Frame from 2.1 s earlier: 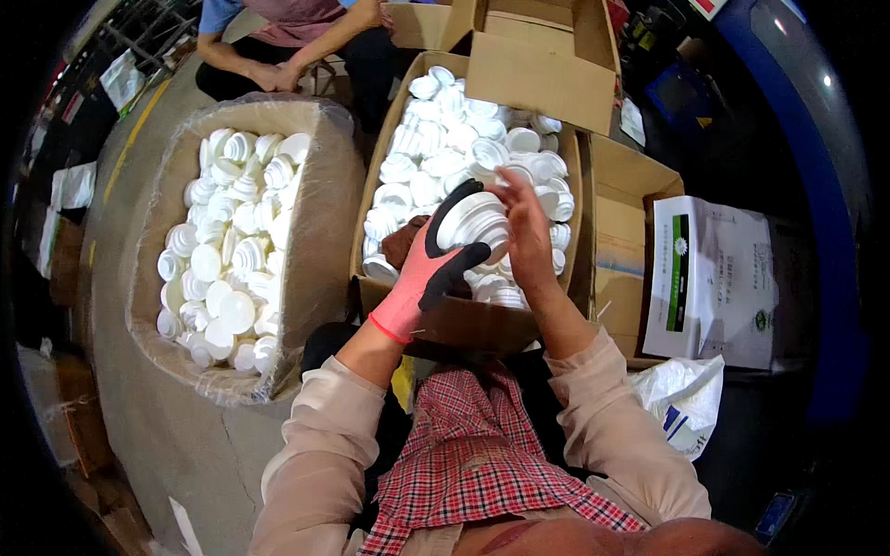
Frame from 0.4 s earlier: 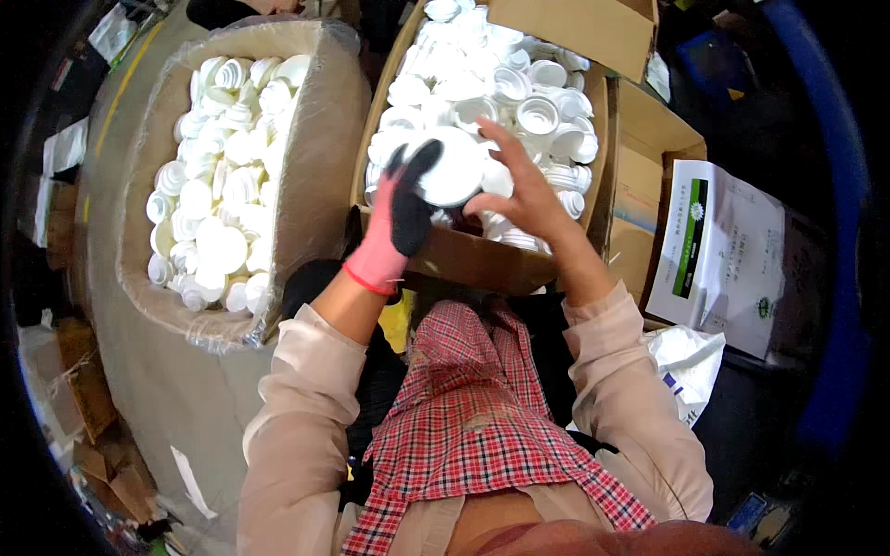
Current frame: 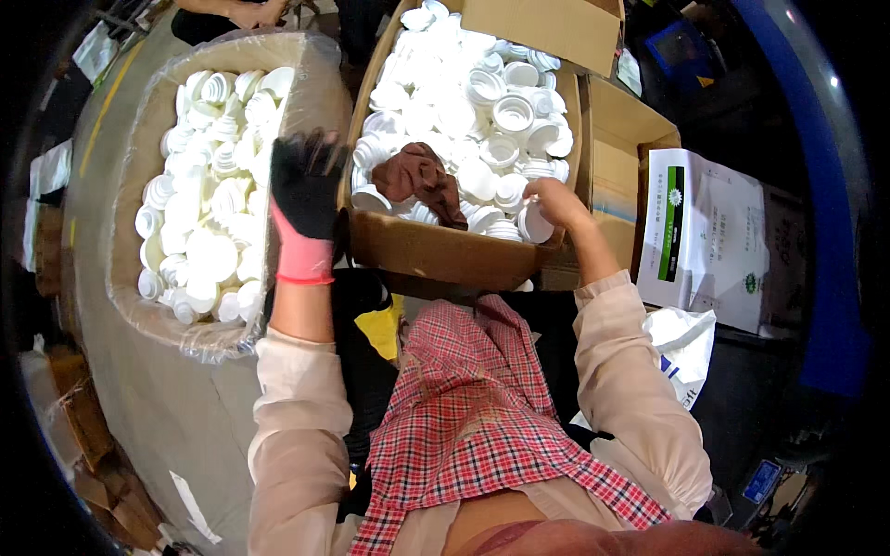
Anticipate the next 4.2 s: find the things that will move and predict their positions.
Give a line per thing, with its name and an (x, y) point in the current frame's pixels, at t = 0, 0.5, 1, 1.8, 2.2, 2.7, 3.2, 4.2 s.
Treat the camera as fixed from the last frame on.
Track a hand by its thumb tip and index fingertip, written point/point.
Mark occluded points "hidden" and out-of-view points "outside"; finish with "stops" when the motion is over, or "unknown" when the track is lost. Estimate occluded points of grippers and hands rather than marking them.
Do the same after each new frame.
brown cloth: (421, 181) (421, 181) (421, 181) (410, 182) (422, 159) (458, 172) (475, 178) (475, 178)
white round plastic lid: (535, 221) (486, 176) (460, 166) (381, 140) (390, 139) (430, 158) (391, 142) (447, 149)
left hand: (276, 159)/(301, 135) (427, 159)/(439, 152) (481, 189)/(462, 134) (374, 131)/(394, 114) (430, 153)/(399, 112) (412, 150)/(441, 158) (348, 122)/(403, 108) (464, 160)/(447, 117)
right hand: (537, 204)/(525, 192) (502, 186)/(483, 158) (476, 168)/(473, 122) (461, 153)/(452, 143) (471, 141)/(460, 128) (433, 186)/(426, 169) (520, 164)/(535, 150) (494, 185)/(515, 123)

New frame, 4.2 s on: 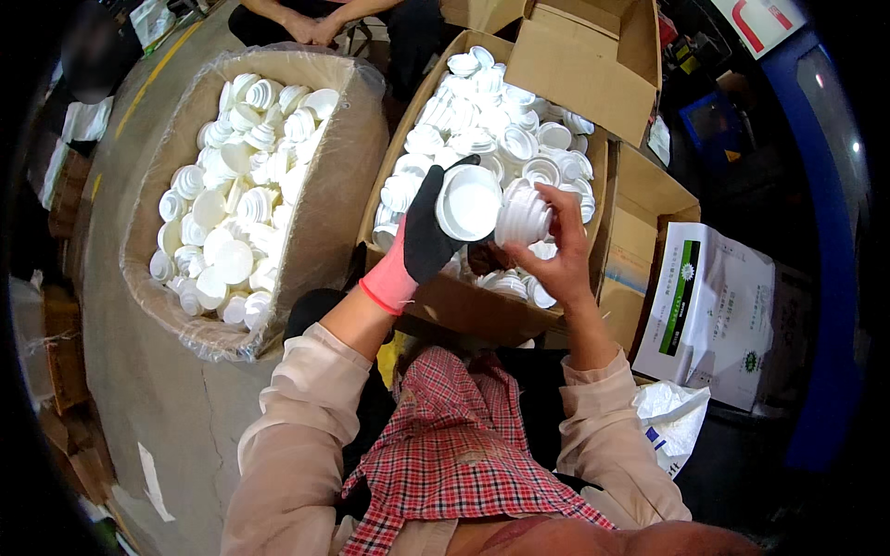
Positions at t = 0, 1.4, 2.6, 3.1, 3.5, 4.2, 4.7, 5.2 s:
white round plastic lid: (469, 203) (503, 217) (499, 217) (469, 175) (483, 184) (463, 215) (456, 228) (449, 228)
white ribbed plastic ring: (523, 213) (506, 208) (502, 208) (470, 173) (483, 182) (462, 215) (456, 228) (449, 228)
left hand: (483, 217)/(473, 171) (499, 239)/(476, 203) (484, 232)/(473, 201) (434, 176)/(458, 172) (446, 180)/(459, 168) (452, 194)/(455, 184) (442, 210)/(451, 202) (445, 206)/(439, 194)
right hand: (508, 246)/(537, 188) (547, 192)/(519, 197) (537, 175)/(514, 198) (508, 188)/(505, 170) (505, 206)/(506, 169) (456, 270)/(497, 183) (453, 285)/(478, 193) (453, 288)/(480, 172)

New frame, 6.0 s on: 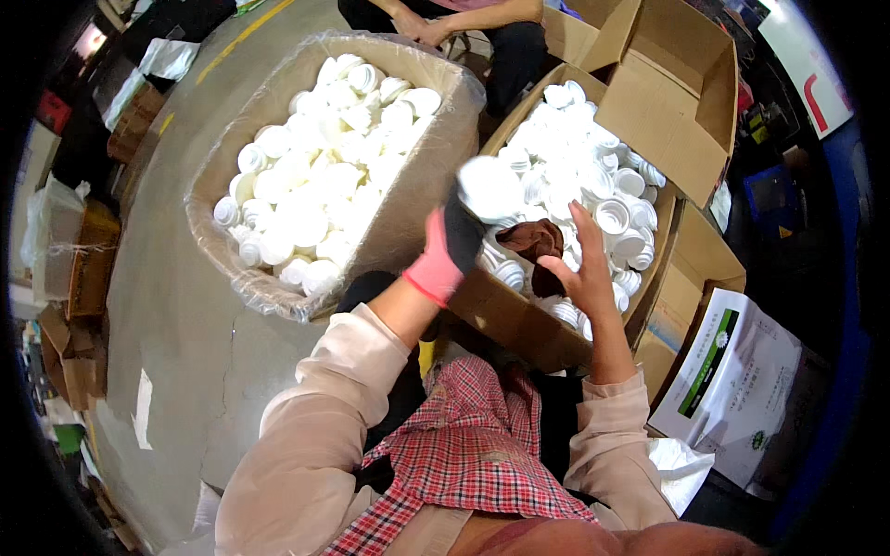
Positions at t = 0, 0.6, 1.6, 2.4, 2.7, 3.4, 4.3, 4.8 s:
brown cloth: (535, 247) (535, 247) (562, 242) (585, 223) stops
left hand: (483, 202)/(478, 182) (521, 209)/(539, 216) (460, 170)/(472, 166) (567, 233)/(561, 213) (572, 335)/(605, 320) (668, 481)/(676, 454) (671, 494)/(677, 460) (582, 293)/(611, 282)
right hand: (540, 262)/(571, 209) (599, 312)/(605, 299) (583, 217)/(584, 206) (552, 258)/(553, 247) (577, 260)/(580, 256) (584, 258)/(589, 252) (580, 262)/(582, 258) (722, 344)/(721, 339)

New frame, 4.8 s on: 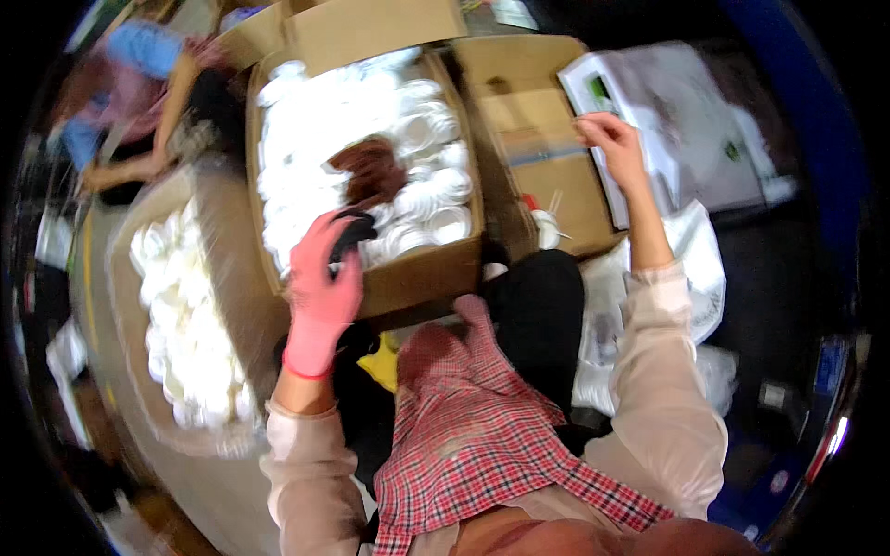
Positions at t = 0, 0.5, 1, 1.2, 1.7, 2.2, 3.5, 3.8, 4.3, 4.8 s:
brown cloth: (369, 170) (369, 170) (369, 170) (369, 170) (369, 170) (369, 170) (352, 147) (309, 194) (299, 226) (351, 253)
white round plastic lid: hidden (533, 237) (513, 167) (392, 193) (305, 208) (311, 211) (299, 204) (286, 206) stops
white round plastic lid: hidden (536, 246) (528, 149) (402, 177) (324, 205) (332, 256) hidden hidden hidden (334, 257)
thin white stick: hidden (553, 205) (510, 214) (483, 220) (367, 250) hidden hidden hidden hidden hidden
left hand: (346, 250)/(357, 217) (365, 248)/(371, 234) (415, 238)/(381, 182) (394, 205)/(371, 164) (289, 207)/(300, 192) (286, 206)/(281, 196) (266, 205)/(290, 179) (308, 203)/(277, 187) (318, 203)/(328, 182) (262, 203)/(269, 195)
right hand: (584, 127)/(580, 124) (534, 249)/(537, 211) (525, 161)/(528, 138) (399, 199)/(384, 153) (355, 215)/(359, 221) (642, 196)/(640, 191) (367, 146)/(377, 138) (343, 211)/(341, 200) (317, 215)/(293, 213) (366, 242)/(354, 239)

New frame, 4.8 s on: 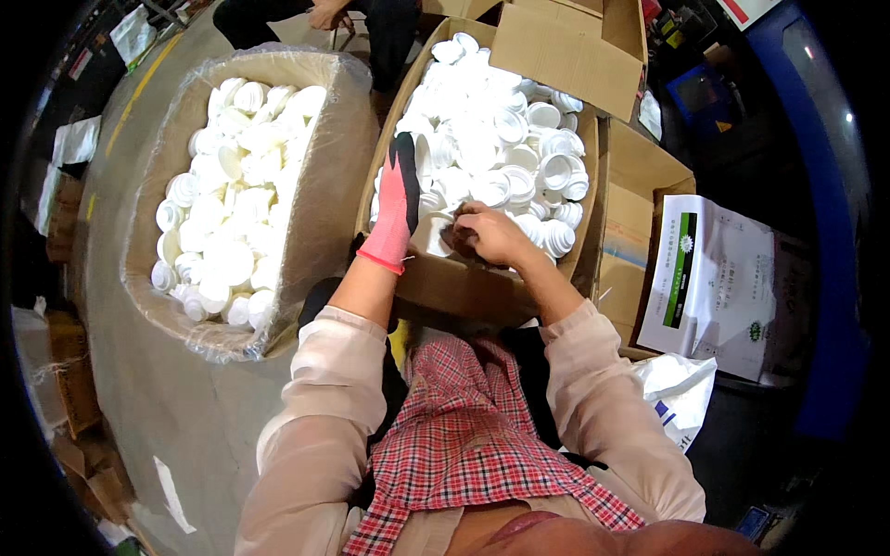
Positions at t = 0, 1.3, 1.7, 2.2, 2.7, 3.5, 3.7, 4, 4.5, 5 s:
brown cloth: (463, 242) (495, 223) (478, 247) stops
white round plastic lid: (438, 234) (477, 213) (416, 167) (430, 176) (451, 173) (473, 188) (470, 189) (471, 188) (502, 200) (483, 171)
white ribbed plastic ring: hidden hidden (489, 190) (481, 161) (508, 178) (488, 189) (485, 190) (484, 189) (508, 194) (483, 171)
left hand: (411, 142)/(410, 138) (465, 187)/(477, 182) (363, 140)/(428, 131) (436, 168)/(445, 149) (476, 183)/(465, 146) (493, 209)/(484, 154) (486, 202)/(482, 153) (483, 197)/(484, 151) (510, 209)/(503, 162) (456, 160)/(472, 167)
right hand: (469, 237)/(459, 227) (496, 198)/(495, 183) (502, 205)/(512, 180) (494, 184)/(503, 165) (506, 203)/(513, 150) (489, 229)/(496, 170) (490, 229)/(491, 172) (490, 228)/(490, 173) (546, 166)/(521, 159) (538, 162)/(508, 140)

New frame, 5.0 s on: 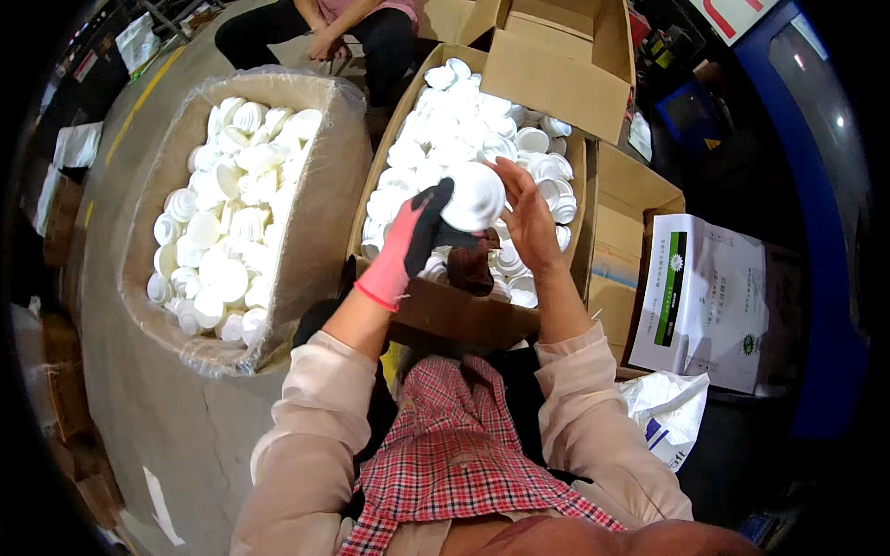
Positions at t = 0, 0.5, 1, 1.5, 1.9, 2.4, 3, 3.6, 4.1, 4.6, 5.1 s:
white round plastic lid: hidden hidden (390, 189) (381, 203) (414, 197) (440, 208) (444, 217) (447, 218) (485, 217) (444, 200) (446, 231)
white round plastic lid: (470, 196) (449, 211) (233, 194) (233, 194) (233, 194) (233, 194) hidden hidden hidden hidden hidden
white ribbed plastic ring: (470, 196) (449, 211) (233, 194) (233, 194) (233, 194) (233, 194) hidden hidden hidden hidden hidden
white ribbed plastic ring: hidden hidden hidden hidden (507, 206) (482, 207) (460, 215) (461, 218) (488, 209) (444, 200) (445, 231)
left hand: (444, 186)/(460, 192) (431, 193)/(451, 191) (337, 181)/(350, 174) (392, 212)/(399, 182) (433, 210)/(431, 170) (466, 236)/(443, 176) (471, 251)/(457, 185) (464, 231)/(470, 195) (476, 236)/(456, 205) (414, 179)/(441, 175) (443, 212)/(452, 205)
right hand: (523, 187)/(495, 166) (456, 242)/(469, 182) (423, 252)/(424, 227) (464, 206)/(461, 185) (506, 224)/(505, 218) (484, 235)/(486, 176) (461, 248)/(462, 195) (463, 252)/(460, 196) (524, 181)/(499, 191) (450, 247)/(468, 174) (455, 279)/(460, 200)

